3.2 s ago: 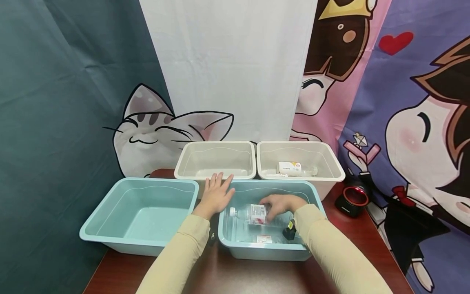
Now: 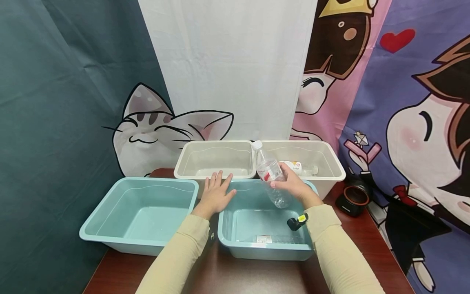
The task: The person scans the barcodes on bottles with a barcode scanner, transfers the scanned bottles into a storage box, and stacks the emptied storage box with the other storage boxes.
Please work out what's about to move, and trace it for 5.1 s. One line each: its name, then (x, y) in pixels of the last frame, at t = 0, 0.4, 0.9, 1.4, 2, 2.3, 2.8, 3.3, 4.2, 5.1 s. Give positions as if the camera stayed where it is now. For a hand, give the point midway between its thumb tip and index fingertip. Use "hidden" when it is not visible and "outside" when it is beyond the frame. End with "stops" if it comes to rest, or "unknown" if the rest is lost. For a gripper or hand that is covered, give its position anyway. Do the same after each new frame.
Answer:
clear plastic bottle with red and white label: (271, 175) (276, 171) (277, 170) (278, 169) (279, 170) (280, 170) (280, 169) (281, 170) (285, 167) (306, 165)
right hand: (270, 175) (273, 171) (275, 167) (282, 162) (275, 167) (281, 162) (284, 161) (278, 163) (282, 162) (302, 159)

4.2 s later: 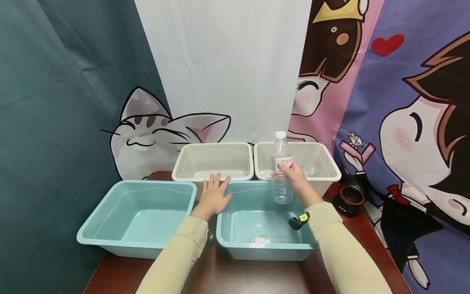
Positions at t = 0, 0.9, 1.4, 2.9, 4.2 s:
clear plastic bottle with red and white label: (282, 168) (302, 166) (320, 166) (353, 166) (355, 180)
right hand: (279, 163) (298, 160) (316, 160) (350, 164) (357, 183)

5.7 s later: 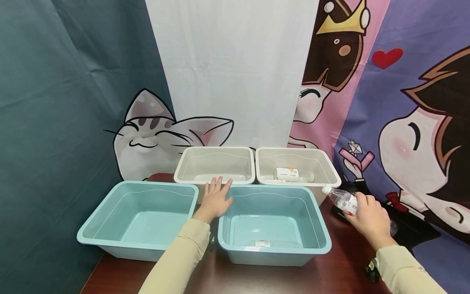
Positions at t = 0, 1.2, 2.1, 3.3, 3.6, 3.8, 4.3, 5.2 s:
clear plastic bottle with red and white label: (356, 207) (355, 213) (354, 215) (351, 210) (352, 205) (352, 202) (348, 193) (329, 177)
right hand: (354, 206) (352, 211) (349, 213) (346, 208) (347, 204) (347, 201) (344, 192) (327, 175)

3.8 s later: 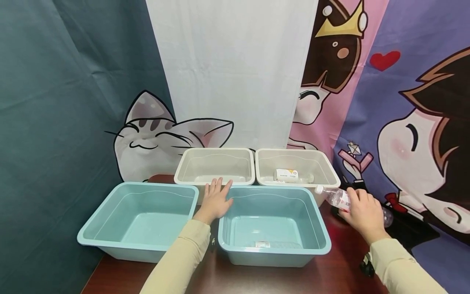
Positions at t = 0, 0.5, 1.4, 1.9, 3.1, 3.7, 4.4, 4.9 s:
clear plastic bottle with red and white label: (352, 203) (347, 194) (328, 178) (323, 176) (314, 171) (311, 165) (303, 164) (296, 165)
right hand: (347, 202) (343, 193) (326, 175) (321, 171) (311, 157) (310, 151) (312, 148) (308, 153)

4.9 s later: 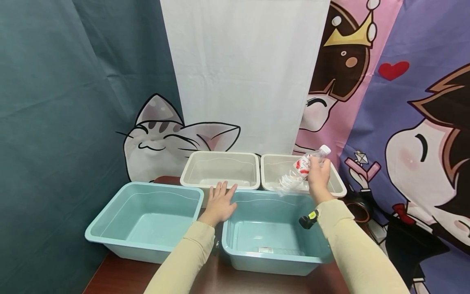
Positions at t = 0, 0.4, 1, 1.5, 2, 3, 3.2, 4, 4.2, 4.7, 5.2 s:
clear plastic bottle with red and white label: (302, 171) (292, 171) (283, 168) (274, 170) (269, 170) (256, 173) (253, 174) (245, 174) (244, 174) (239, 173) (235, 178)
right hand: (315, 159) (308, 159) (299, 162) (290, 164) (286, 164) (270, 167) (269, 168) (264, 173) (262, 173) (258, 172) (255, 174)

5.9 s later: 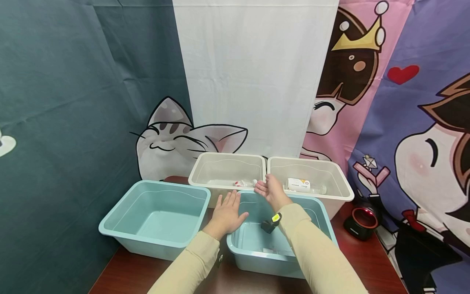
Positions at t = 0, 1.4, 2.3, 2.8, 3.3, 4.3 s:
clear plastic bottle with red and white label: (276, 252) (276, 252) (276, 252) (276, 252) (274, 250) (275, 233)
right hand: (266, 178) (258, 223) (254, 251) (258, 258) (260, 255) (264, 228)

